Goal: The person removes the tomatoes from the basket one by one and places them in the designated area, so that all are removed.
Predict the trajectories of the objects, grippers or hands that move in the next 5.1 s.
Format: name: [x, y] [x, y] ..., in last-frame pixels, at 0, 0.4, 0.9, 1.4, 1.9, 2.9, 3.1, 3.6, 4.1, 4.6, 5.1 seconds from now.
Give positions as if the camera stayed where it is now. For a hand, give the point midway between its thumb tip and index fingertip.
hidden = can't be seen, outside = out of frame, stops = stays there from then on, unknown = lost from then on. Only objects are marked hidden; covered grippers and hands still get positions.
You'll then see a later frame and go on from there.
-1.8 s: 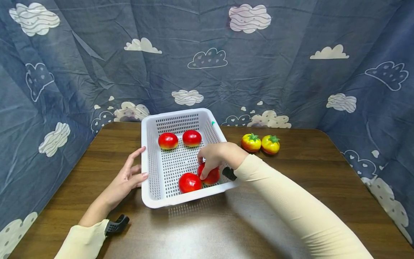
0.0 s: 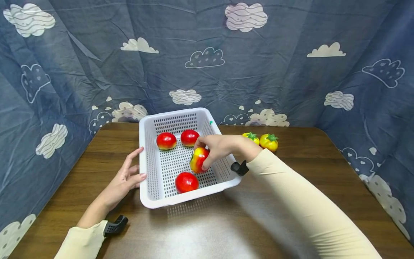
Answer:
red and yellow tomato: [200, 160] [203, 154] [206, 148] [212, 142] [219, 139] [234, 136] [237, 135] [246, 134] [254, 134] [265, 133] [278, 133]
right hand: [206, 159] [209, 153] [211, 148] [218, 143] [224, 140] [239, 137] [242, 137] [251, 136] [259, 135] [268, 134] [283, 132]

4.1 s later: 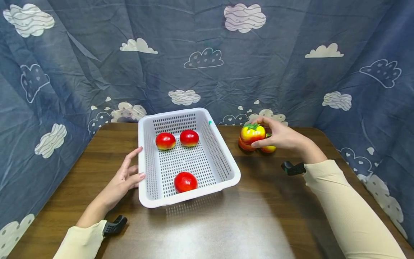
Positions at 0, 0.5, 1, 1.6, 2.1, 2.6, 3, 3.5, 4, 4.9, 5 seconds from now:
red and yellow tomato: [253, 134] [263, 133] [277, 133] [287, 135] [291, 140] [291, 144] [288, 144] stops
right hand: [257, 135] [267, 134] [281, 132] [291, 134] [296, 139] [295, 142] stops

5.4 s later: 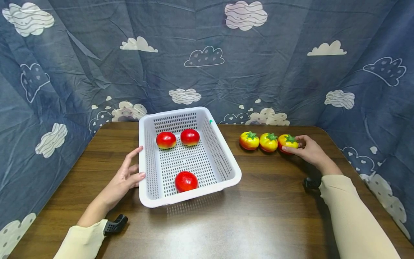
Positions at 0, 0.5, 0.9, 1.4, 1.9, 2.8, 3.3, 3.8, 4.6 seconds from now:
right hand: [295, 142] [296, 142] [298, 141] [302, 135] [295, 124] [249, 122] [225, 131] [204, 144] [187, 170]

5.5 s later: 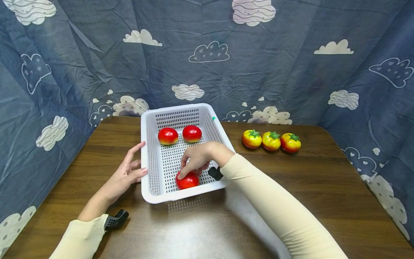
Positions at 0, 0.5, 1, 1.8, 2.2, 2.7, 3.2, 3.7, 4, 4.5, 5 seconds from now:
red and yellow tomato: [188, 180] [188, 180] [190, 177] [200, 162] [205, 156] [210, 153] [217, 149] [223, 145] [226, 144] [232, 143] [239, 143]
right hand: [190, 176] [188, 180] [190, 177] [201, 158] [207, 152] [211, 148] [219, 144] [226, 141] [230, 140] [237, 140] [244, 139]

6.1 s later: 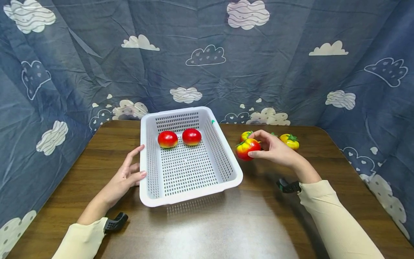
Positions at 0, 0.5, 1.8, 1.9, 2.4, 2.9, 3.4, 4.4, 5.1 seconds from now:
red and yellow tomato: [249, 150] [252, 154] [252, 162] [252, 162] [253, 163] [252, 161] stops
right hand: [254, 146] [257, 151] [259, 160] [259, 160] [260, 161] [258, 161] stops

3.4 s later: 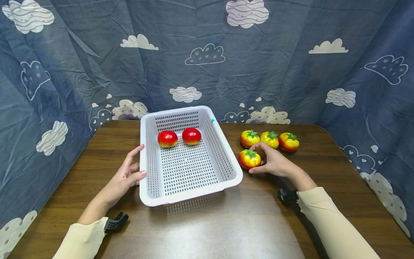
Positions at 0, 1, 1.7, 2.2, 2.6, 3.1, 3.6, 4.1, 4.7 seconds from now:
right hand: [256, 160] [257, 157] [258, 157] [258, 156] [257, 157] [259, 157] [260, 155] [260, 146] [240, 130]

